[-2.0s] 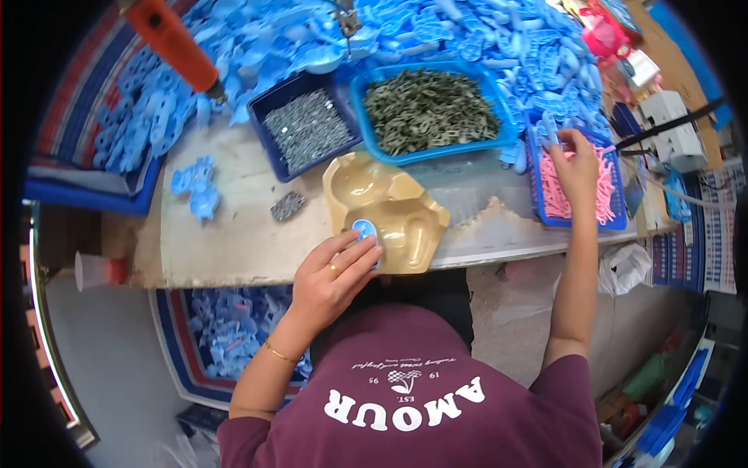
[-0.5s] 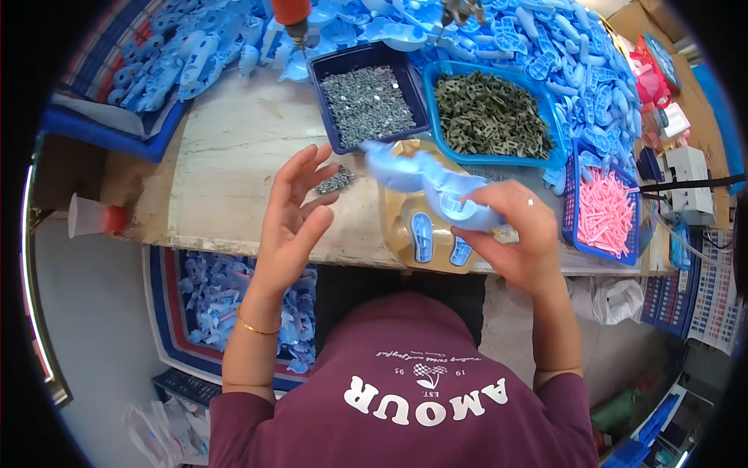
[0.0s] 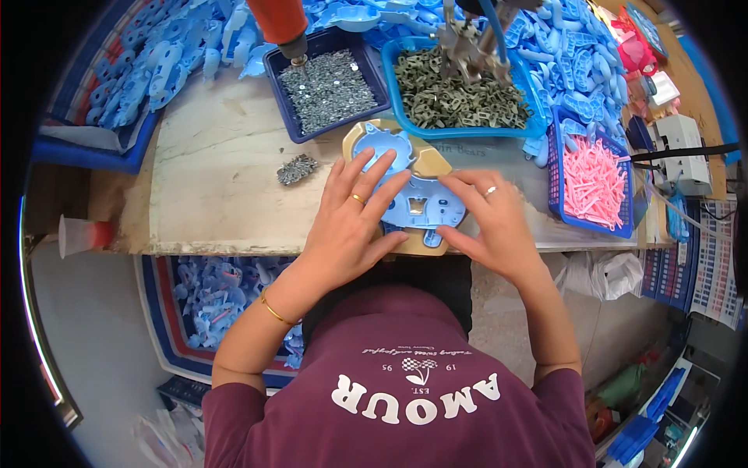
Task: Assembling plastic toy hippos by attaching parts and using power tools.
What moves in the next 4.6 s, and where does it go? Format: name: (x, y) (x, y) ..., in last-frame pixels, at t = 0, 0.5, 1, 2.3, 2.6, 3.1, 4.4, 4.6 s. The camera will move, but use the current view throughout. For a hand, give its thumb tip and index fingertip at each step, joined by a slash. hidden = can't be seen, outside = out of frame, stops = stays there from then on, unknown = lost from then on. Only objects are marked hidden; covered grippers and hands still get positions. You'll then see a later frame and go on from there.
blue hippo body shell: (403, 187) (405, 184) (406, 183) (422, 187) (397, 182) stops
olive green plastic link: hidden hidden hidden (488, 111) (451, 159) (422, 183) (414, 187) (413, 189)
left hand: (398, 237)/(407, 175) (394, 236)/(405, 176) (390, 239)/(403, 178) (425, 216)/(428, 160) (447, 174)/(450, 141) (412, 188)/(418, 174) (411, 171)/(417, 173) (409, 171)/(413, 174)
right hand: (447, 226)/(447, 179) (445, 229)/(443, 181) (443, 228)/(443, 179) (490, 109)/(480, 105) (452, 155)/(431, 150) (568, 177)/(570, 169) (430, 193)/(435, 177) (428, 197)/(441, 188)

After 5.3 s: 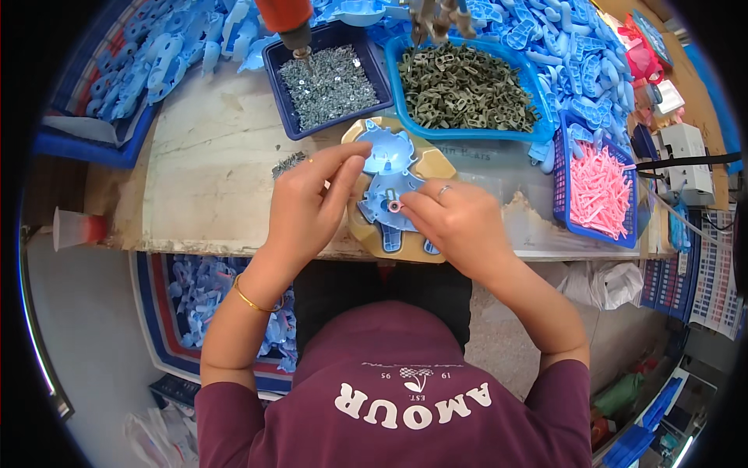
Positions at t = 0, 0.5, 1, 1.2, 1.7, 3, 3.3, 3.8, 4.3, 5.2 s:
pink plastic lever: (403, 207) (398, 204) (415, 203) (415, 202) (422, 207) stops
orange electric screwdriver: (285, 13) (285, 13) (285, 13) (285, 13) (270, 8) (466, 10) (505, 49) (533, 105) (526, 110) hidden
black pneumatic screwdriver: (437, 18) (437, 18) (437, 18) (437, 18) (437, 18) (437, 18) (437, 18) (437, 18) (437, 18) (535, 28)
left hand: (356, 160)/(366, 147) (383, 242)/(388, 209) (382, 242)/(393, 209) (385, 242)/(388, 209) (315, 137)/(311, 127) (410, 174)/(399, 162) (423, 205)/(414, 181) (425, 234)/(423, 211) (425, 231)/(426, 208) (381, 236)/(389, 218)
right hand: (410, 211)/(411, 202) (412, 212)/(407, 202) (438, 214)/(442, 206) (439, 211)/(443, 203) unknown

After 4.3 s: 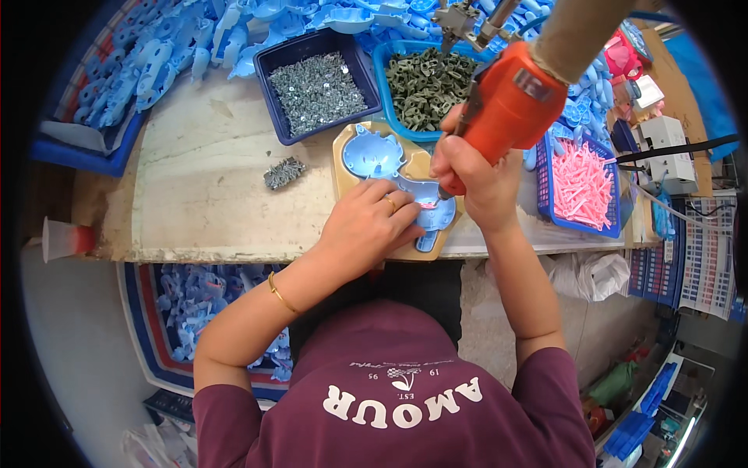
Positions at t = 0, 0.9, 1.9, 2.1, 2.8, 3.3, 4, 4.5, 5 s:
orange electric screwdriver: (508, 111) hidden (334, 49) stops
black pneumatic screwdriver: (473, 21) (516, 34) (517, 62) (519, 35) outside stops
blue hippo leg piece: hidden hidden hidden hidden hidden hidden (437, 202) (409, 218) (426, 225)
left hand: (414, 231)/(414, 209) (372, 238)/(380, 219) (378, 237)/(388, 221) (381, 237)/(389, 222) (189, 322)/(174, 272) (381, 267)/(389, 243) (417, 217)/(443, 197) (389, 246)/(408, 234) (406, 255)/(425, 236)

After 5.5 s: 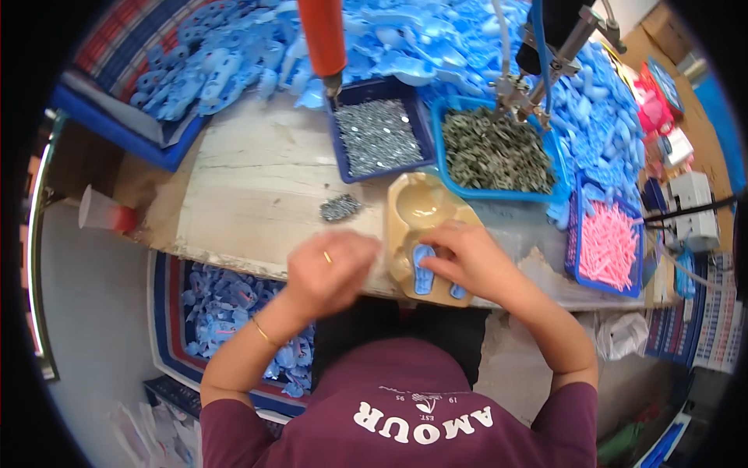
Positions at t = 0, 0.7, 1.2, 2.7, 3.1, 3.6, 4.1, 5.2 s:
blue hippo body shell: hidden hidden (289, 185) (437, 232) (440, 234) (438, 232) stops
olive green plastic link: hidden hidden hidden hidden hidden hidden (520, 153) (458, 240)
left hand: (359, 252)/(374, 241) (269, 98)/(272, 82) (240, 201)/(228, 189) (448, 277)/(462, 231) (445, 278)/(459, 233) (444, 277)/(460, 232) (444, 277)/(459, 231) (454, 237)/(460, 229)
right hand: (427, 258)/(427, 239) (435, 254)/(431, 242) (406, 266)/(400, 216) (468, 279)/(472, 235) (522, 166)/(515, 156) (515, 160)/(511, 156) (526, 158)/(528, 154) (585, 214)/(595, 229)

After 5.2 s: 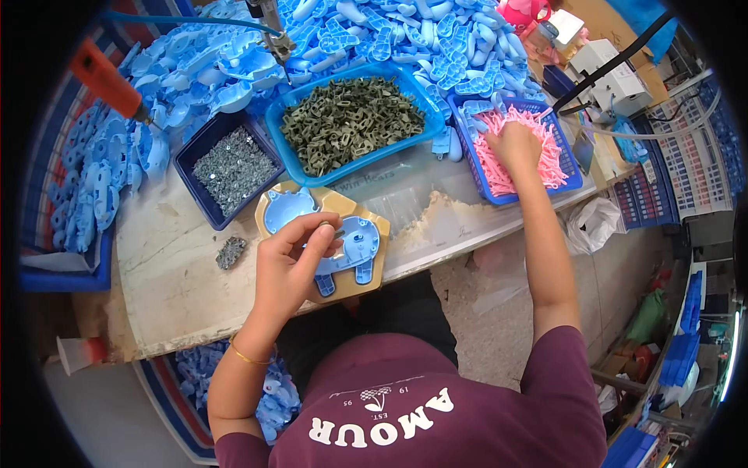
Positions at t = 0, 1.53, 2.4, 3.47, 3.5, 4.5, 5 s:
orange electric screwdriver: (105, 80) (105, 80) (105, 80) hidden hidden (205, 113) (268, 71)
olive green plastic link: (335, 230) (333, 237) (331, 250) (319, 254) stops
pink plastic lever: hidden (352, 228) (353, 246) (340, 245) (341, 244) (325, 249) (325, 249)
left hand: (328, 231)/(335, 218) (316, 218)/(328, 223) (319, 238)/(328, 230) (326, 290)/(323, 259) (326, 291)/(323, 258) (230, 191)/(224, 189) (239, 176)/(232, 177)
right hand: (487, 134)/(506, 143) (375, 230)/(359, 223) (344, 250)/(332, 236) (362, 244)/(357, 234) (364, 244)/(361, 234) (114, 196)/(135, 150) (179, 145)/(189, 103)

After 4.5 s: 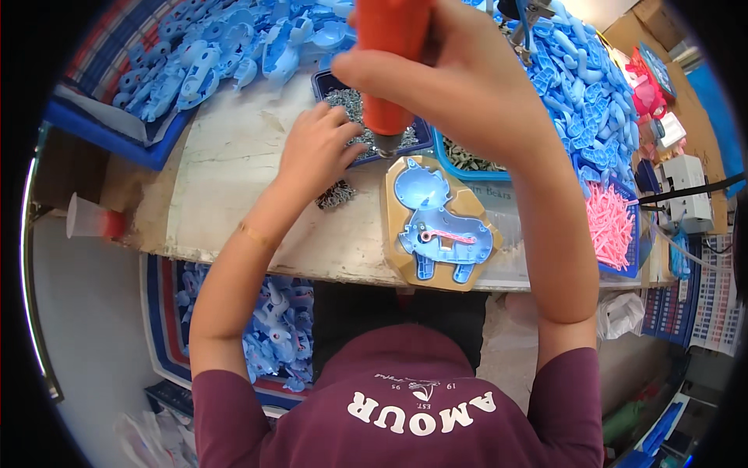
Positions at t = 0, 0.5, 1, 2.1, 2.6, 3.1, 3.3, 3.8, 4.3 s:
orange electric screwdriver: (392, 53) (466, 54) (520, 80) (554, 153) (525, 122) (286, 39) stops
black pneumatic screwdriver: (524, 14) (524, 14) (524, 14) (524, 14) (524, 14) (524, 14) (529, 52) (548, 116) (569, 131)
left hand: (356, 137)/(351, 132) (367, 127)/(359, 125) (440, 209)/(441, 199) (448, 260)/(449, 242) (449, 261)/(453, 239) (408, 263)/(422, 246) (408, 268)/(425, 246) (415, 271)/(421, 251) (413, 264)/(419, 246)
right hand: (321, 62)/(343, 38) (419, 70)/(420, 37) (445, 115)/(431, 99) (487, 184)/(487, 169) (478, 172)/(474, 138) unknown

